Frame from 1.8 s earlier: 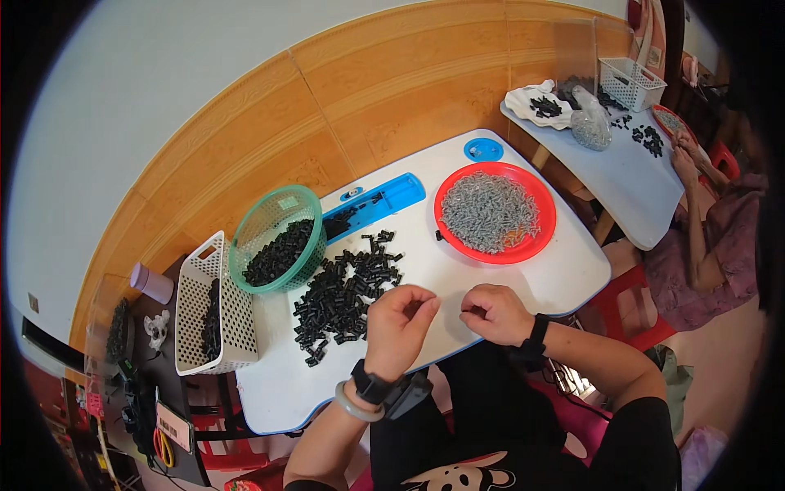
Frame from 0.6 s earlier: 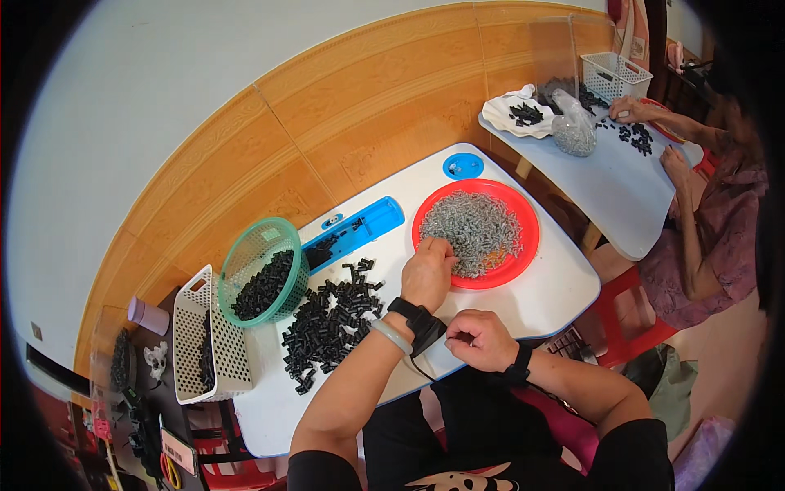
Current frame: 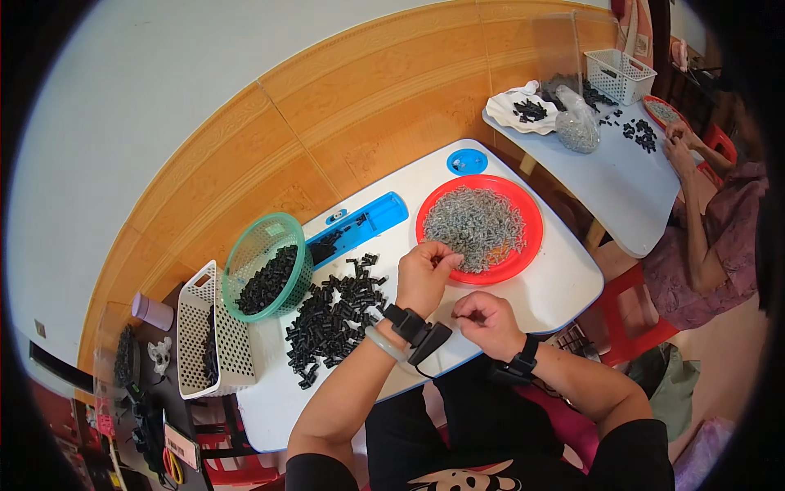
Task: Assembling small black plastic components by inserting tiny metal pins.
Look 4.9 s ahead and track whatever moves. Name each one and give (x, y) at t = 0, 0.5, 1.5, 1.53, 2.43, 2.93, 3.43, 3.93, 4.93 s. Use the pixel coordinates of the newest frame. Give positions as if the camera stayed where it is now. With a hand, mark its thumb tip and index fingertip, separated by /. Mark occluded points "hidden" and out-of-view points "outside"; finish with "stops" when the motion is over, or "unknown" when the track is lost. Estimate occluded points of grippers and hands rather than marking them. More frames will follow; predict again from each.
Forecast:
small black plastic component: (305, 384) (305, 384) (305, 384) (305, 384) (307, 384) (352, 449) (376, 449) (375, 448) (370, 452)
tiny silver metal spring pin: (455, 255) (432, 347) (397, 385) (398, 381) (404, 359) (404, 368) (378, 444) (371, 446) hidden
left hand: (456, 259)/(449, 258) (411, 339)/(423, 352) (344, 385)/(348, 389) (332, 386)/(332, 388) (314, 389)/(306, 379) (367, 461)/(346, 439) (386, 458)/(365, 445) (385, 455)/(365, 444) (384, 466)/(369, 451)
right hand: (456, 325)/(461, 319) (440, 360)/(436, 345) (404, 390)/(402, 387) (405, 385)/(404, 382) (412, 360)/(413, 359) (410, 372)/(410, 370) (388, 445)/(376, 439) (382, 448)/(369, 442) (367, 458)/(360, 447)

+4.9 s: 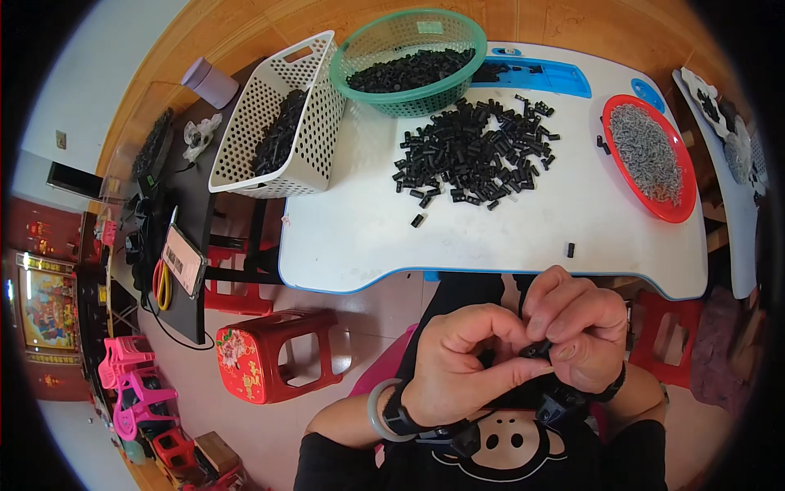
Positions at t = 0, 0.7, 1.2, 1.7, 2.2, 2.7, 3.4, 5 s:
small black plastic component: (570, 250) (570, 250) (570, 250) (570, 250) (570, 250) (570, 250) hidden (657, 261)
left hand: (529, 375)/(525, 347) (534, 362)/(521, 346) (527, 367)/(518, 349) (531, 362)/(525, 345) (533, 349)/(531, 329) (532, 351)/(530, 343) (336, 206)/(330, 219) (458, 228)/(457, 217)
right hand: (556, 363)/(550, 341) (540, 358)/(547, 333) (538, 345)/(538, 338) (549, 339)/(543, 329) (540, 341)/(515, 335) (531, 344)/(520, 345) (629, 272)/(644, 259) (652, 270)/(654, 265)

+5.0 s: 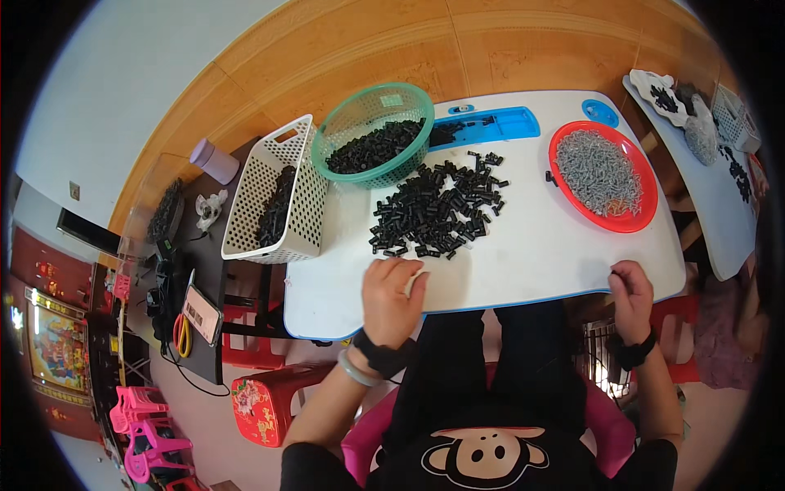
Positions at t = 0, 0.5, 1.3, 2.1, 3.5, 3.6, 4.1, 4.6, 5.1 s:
small black plastic component: (613, 273) (524, 327) (504, 355) (504, 352) (493, 340) (492, 339) (492, 338) (490, 336) (482, 355)
left hand: (420, 278)/(416, 269) (516, 341)/(522, 319) (495, 360)/(507, 344) (498, 359)/(504, 349) (490, 349)/(489, 342) (489, 348)/(488, 341) (489, 347)/(488, 340) (488, 346)/(486, 339) (477, 364)/(482, 353)
right hand: (613, 282)/(614, 277) (532, 333)/(532, 320) (511, 357)/(509, 346) (615, 217)/(615, 214) (606, 218)/(607, 213) (606, 217)/(608, 213) (612, 215)/(609, 211) (616, 203)/(610, 199) (577, 236)/(573, 237)

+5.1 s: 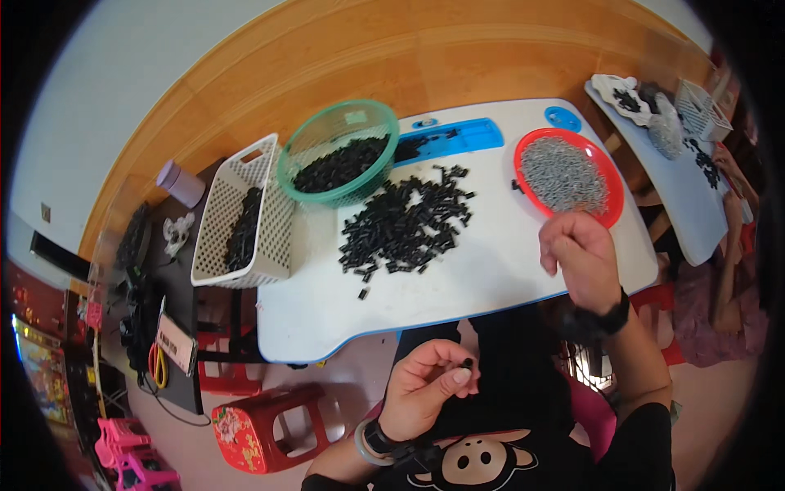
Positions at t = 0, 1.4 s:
small black plastic component: (466, 365) (461, 380)
left hand: (462, 374)/(466, 363) (457, 392)/(466, 371)
right hand: (551, 241)/(547, 241) (467, 375)/(453, 367)

